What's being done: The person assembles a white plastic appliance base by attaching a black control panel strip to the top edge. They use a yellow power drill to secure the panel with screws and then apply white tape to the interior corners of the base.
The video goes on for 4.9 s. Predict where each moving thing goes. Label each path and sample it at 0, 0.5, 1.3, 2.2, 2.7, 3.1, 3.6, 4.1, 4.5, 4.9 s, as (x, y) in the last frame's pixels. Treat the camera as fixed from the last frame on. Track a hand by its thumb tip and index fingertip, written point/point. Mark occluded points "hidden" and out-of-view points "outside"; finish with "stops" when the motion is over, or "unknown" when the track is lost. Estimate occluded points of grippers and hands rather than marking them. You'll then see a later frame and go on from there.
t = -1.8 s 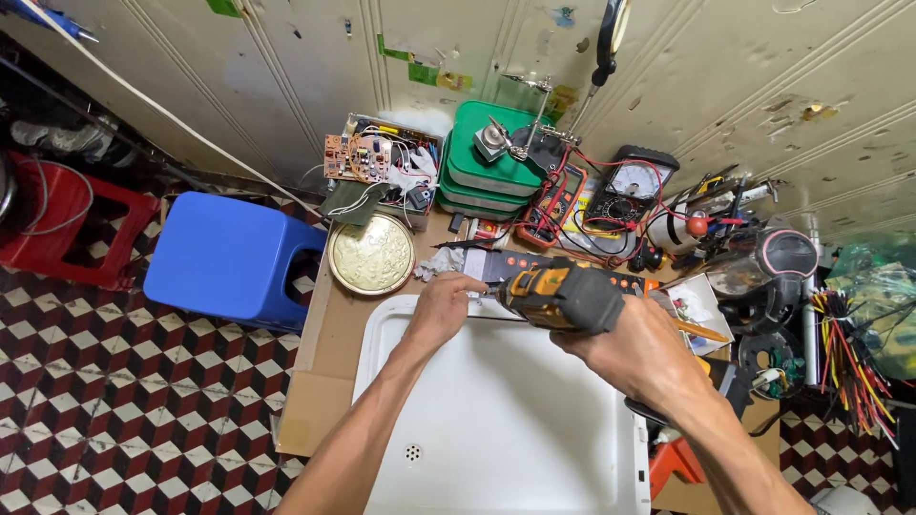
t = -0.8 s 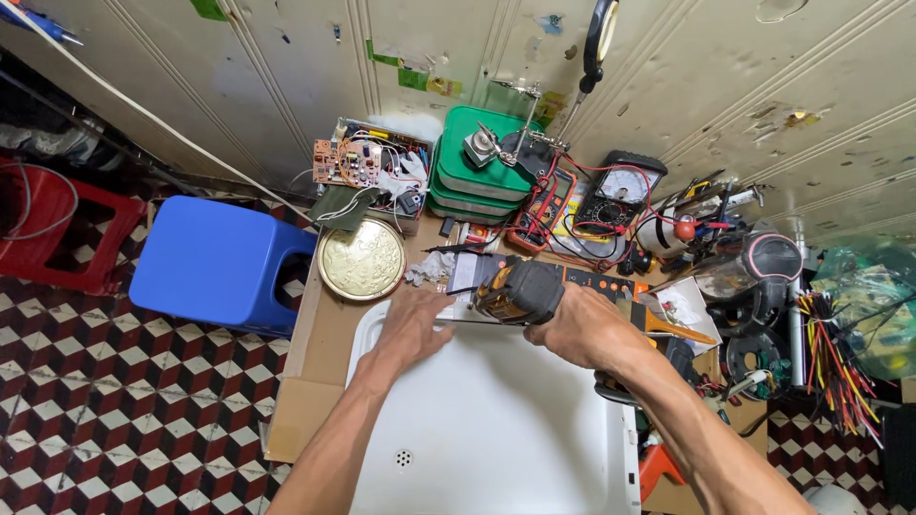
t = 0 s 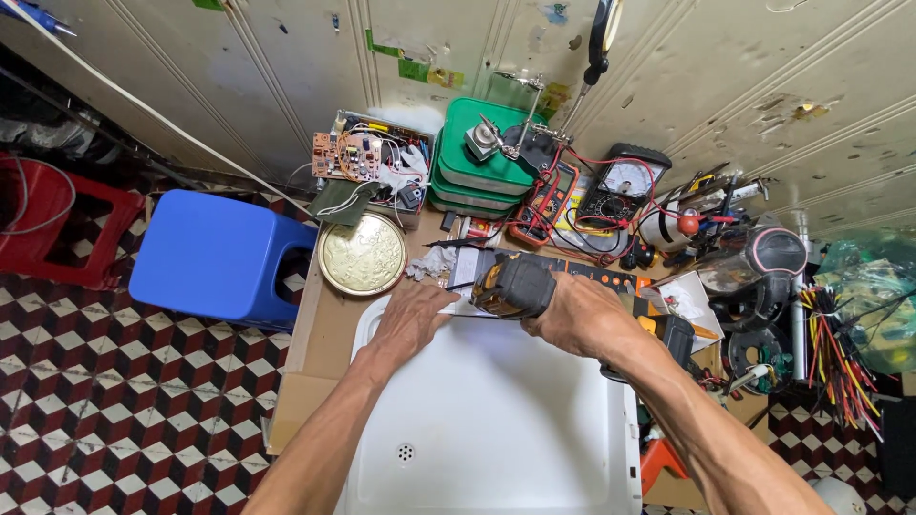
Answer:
yellow and black cordless drill: (527, 290) (524, 292) (522, 288) (623, 316) outside (752, 511) (746, 463) outside (730, 475) (754, 460)
left hand: (445, 321)/(452, 297) (445, 321)/(453, 296) (446, 321)/(455, 295) (448, 322)/(458, 292) (562, 448)/(570, 415) (592, 456)/(591, 426) (600, 457)/(584, 426) (550, 439)/(534, 412) (556, 457)/(539, 432) (409, 412)/(380, 391)
right hand: (531, 325)/(546, 303) (533, 324)/(546, 308) (537, 318)/(529, 284) (644, 356)/(628, 311) (742, 513)/(748, 499) (751, 497)/(748, 488) (745, 449)/(726, 445) (751, 499)/(740, 501) (721, 457)/(712, 463) (719, 447)/(724, 449)

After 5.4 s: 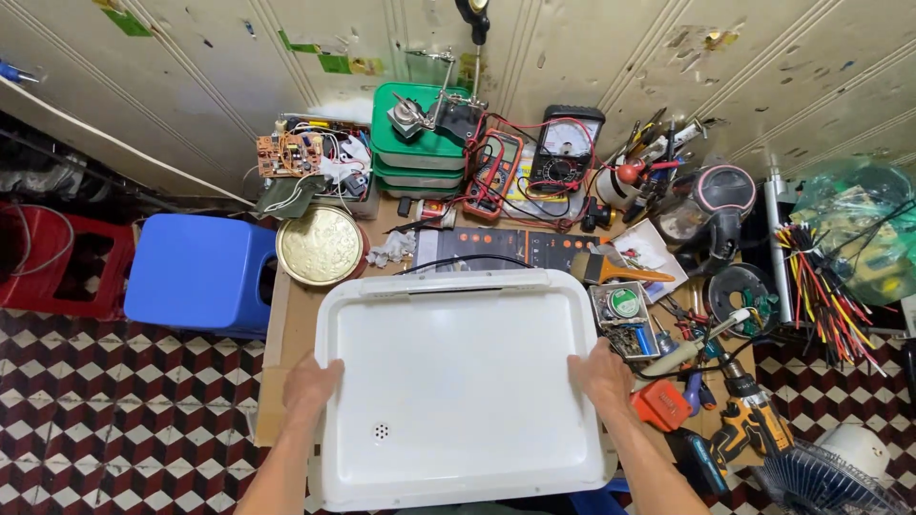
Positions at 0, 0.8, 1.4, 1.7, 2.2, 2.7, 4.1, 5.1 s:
white plastic appliance base: (458, 389) (455, 365) (456, 396) (456, 398) (466, 353) (477, 443) (448, 402) (457, 369)
left hand: (339, 362)/(326, 356) (295, 387)/(267, 362) outside/(408, 485) outside/(448, 495) outside outside/(469, 503) (452, 453)/(448, 422) (464, 404)/(433, 385)
right hand: (573, 357)/(600, 353) (603, 383)/(624, 361) (611, 372)/(623, 356) (611, 376)/(622, 362) (611, 377)/(620, 360) (616, 416)/(621, 400) (610, 472)/(616, 435) (685, 300)/(685, 274)

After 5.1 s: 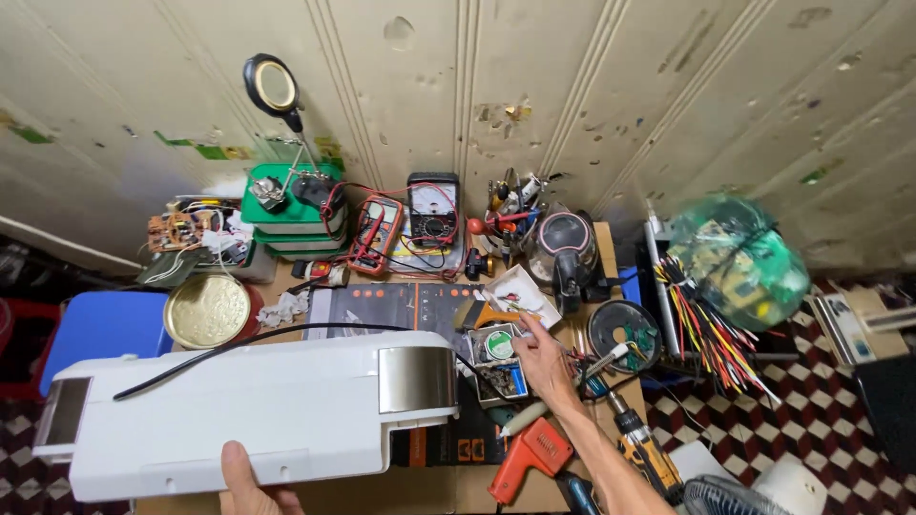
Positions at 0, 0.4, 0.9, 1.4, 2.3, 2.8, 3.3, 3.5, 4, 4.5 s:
white plastic appliance base: (246, 415) (251, 427) (269, 462) (251, 409) (257, 405) (251, 446) (257, 425) (263, 406) (245, 407) (243, 415)
orange-handled knife: hidden hidden hidden hidden (513, 334) (513, 334) (513, 334) (513, 334) (517, 349) (556, 368)
left hand: (227, 445)/(235, 434) (245, 460)/(160, 483) (271, 477)/(250, 427) (325, 356)/(319, 360) (304, 398)/(299, 396) (298, 468)/(301, 473) (299, 433)/(300, 442) (301, 404)/(303, 406) (298, 348)/(295, 341) (249, 418)/(224, 392)
right hand: (515, 339)/(521, 315) (501, 310)/(512, 287) (451, 366)/(435, 374) (494, 287)/(499, 269) (504, 191)/(492, 175) (507, 206)/(504, 196) (516, 215)/(518, 215) (533, 343)/(532, 346) (530, 365)/(534, 366) (580, 399)/(583, 401)

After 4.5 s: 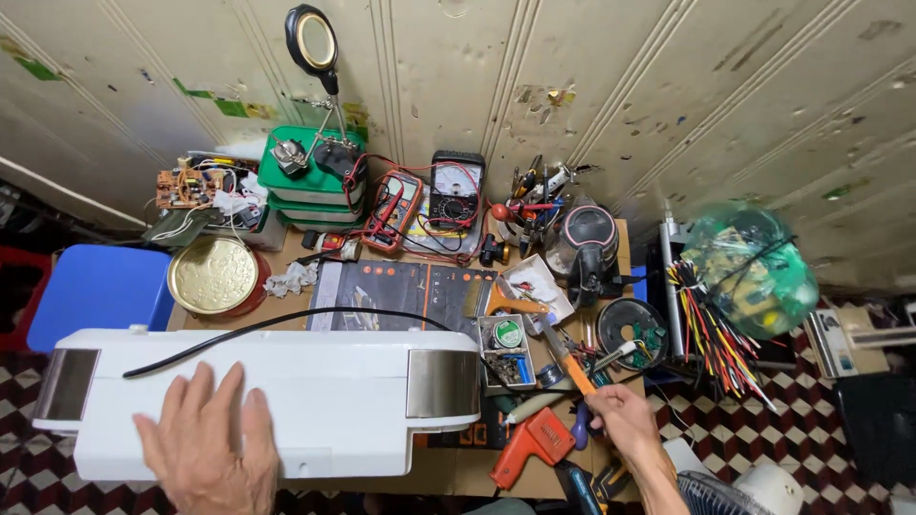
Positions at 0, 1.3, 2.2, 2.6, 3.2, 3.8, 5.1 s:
white plastic appliance base: (258, 401) (245, 445) (244, 422) (260, 413) (261, 413) (255, 418) (249, 413)
orange-handled knife: (571, 366) outside (262, 498) (275, 488) (272, 488) (296, 492) (237, 499)
left hand: (264, 404)/(236, 374) (221, 499)/(255, 456) (234, 481)/(273, 447) (246, 476)/(282, 445) (248, 478)/(281, 446) (240, 482)/(277, 444) (230, 477)/(271, 439)
right hand: (588, 397)/(590, 399) (357, 501)/(328, 463) (402, 482)/(350, 447) (385, 477)/(347, 444) (403, 480)/(351, 444) (423, 510)/(372, 459) (383, 511)/(327, 443)

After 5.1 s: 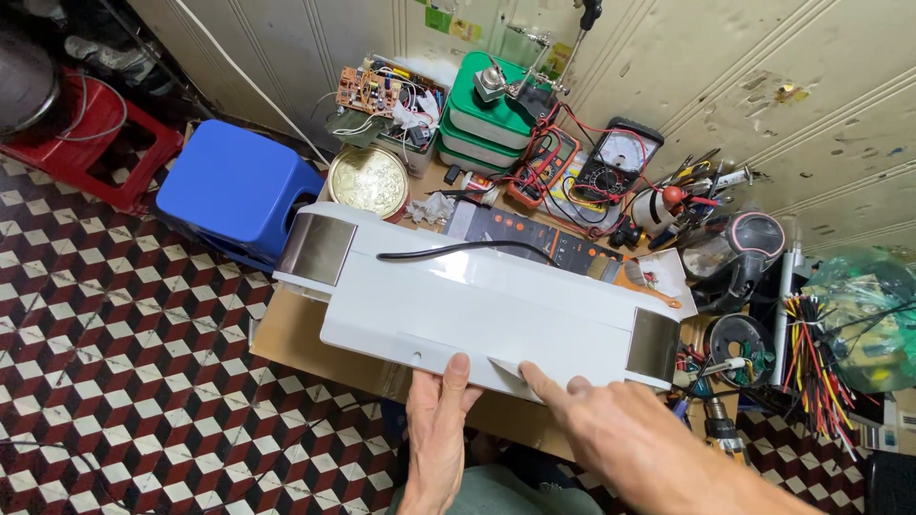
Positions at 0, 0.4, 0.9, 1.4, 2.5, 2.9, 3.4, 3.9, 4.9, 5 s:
white plastic appliance base: (478, 303) (477, 303) (477, 307) (479, 311) (482, 311) (489, 314) (486, 311) (480, 292) (489, 311) (499, 316)
orange-handled knife: (515, 373) (511, 377) (521, 385) (638, 376) (558, 314) (567, 305) (563, 304) (693, 357) (631, 235) (631, 235)
left hand: (452, 356)/(459, 336) (454, 355)/(454, 331) (450, 361)/(465, 344) (457, 363)/(466, 345) (488, 353)/(471, 328) (494, 356)/(489, 337) (405, 339)/(401, 321) (563, 393)/(558, 389) (261, 253)/(284, 237) (283, 247)/(308, 232)
right hand: (581, 432)/(528, 354) (559, 430)/(527, 361) (580, 449)/(539, 370) (618, 412)/(625, 391) (548, 347)/(584, 370) (560, 333)/(576, 360) (559, 331)/(573, 356) (695, 333)/(687, 312) (648, 341)/(658, 317) (650, 343)/(656, 319)

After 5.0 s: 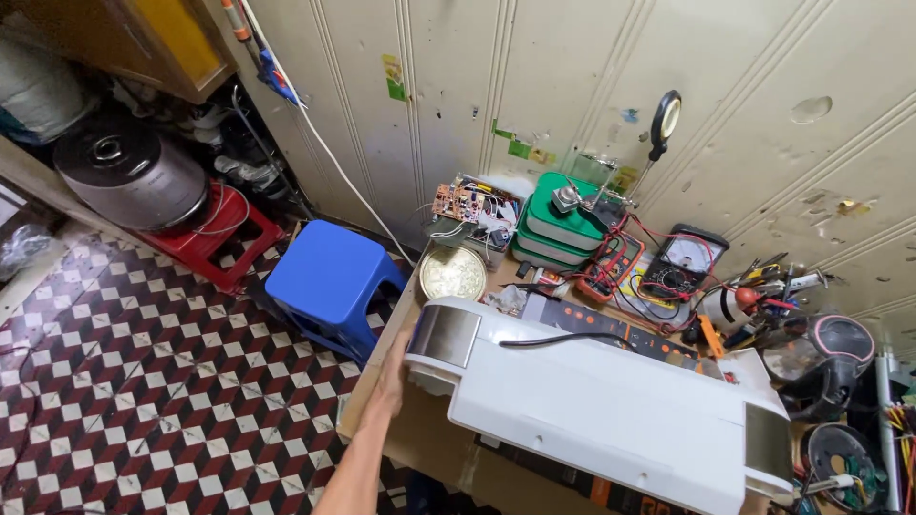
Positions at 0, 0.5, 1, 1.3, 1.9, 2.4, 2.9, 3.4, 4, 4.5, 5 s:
white plastic appliance base: (598, 405) (520, 432) (497, 449) (494, 446) (509, 417) (521, 401) (515, 427) stops
crumpled white tissue: (502, 302) (502, 302) (502, 302) (502, 302) (502, 302) (510, 301) (507, 302) (458, 303) (414, 306) (452, 314) (452, 320)
left hand: (402, 333)/(415, 320) (380, 300)/(404, 319) (384, 332)/(399, 351) (389, 342)/(397, 361) (438, 307)/(437, 298) (498, 320)/(510, 313) (513, 283)/(513, 290) (456, 287)/(465, 291) (417, 307)/(419, 302) (453, 317)/(452, 312) (449, 317)/(449, 314)
right hand: (749, 441)/(750, 417) (718, 440)/(691, 450) (669, 475)/(640, 484) (647, 454)/(627, 468) (622, 399)/(641, 396) (571, 338)/(577, 331) (567, 317)/(564, 314) (466, 314)/(469, 314) (459, 375)/(462, 378) (456, 377)/(462, 382) (465, 377)/(465, 381)

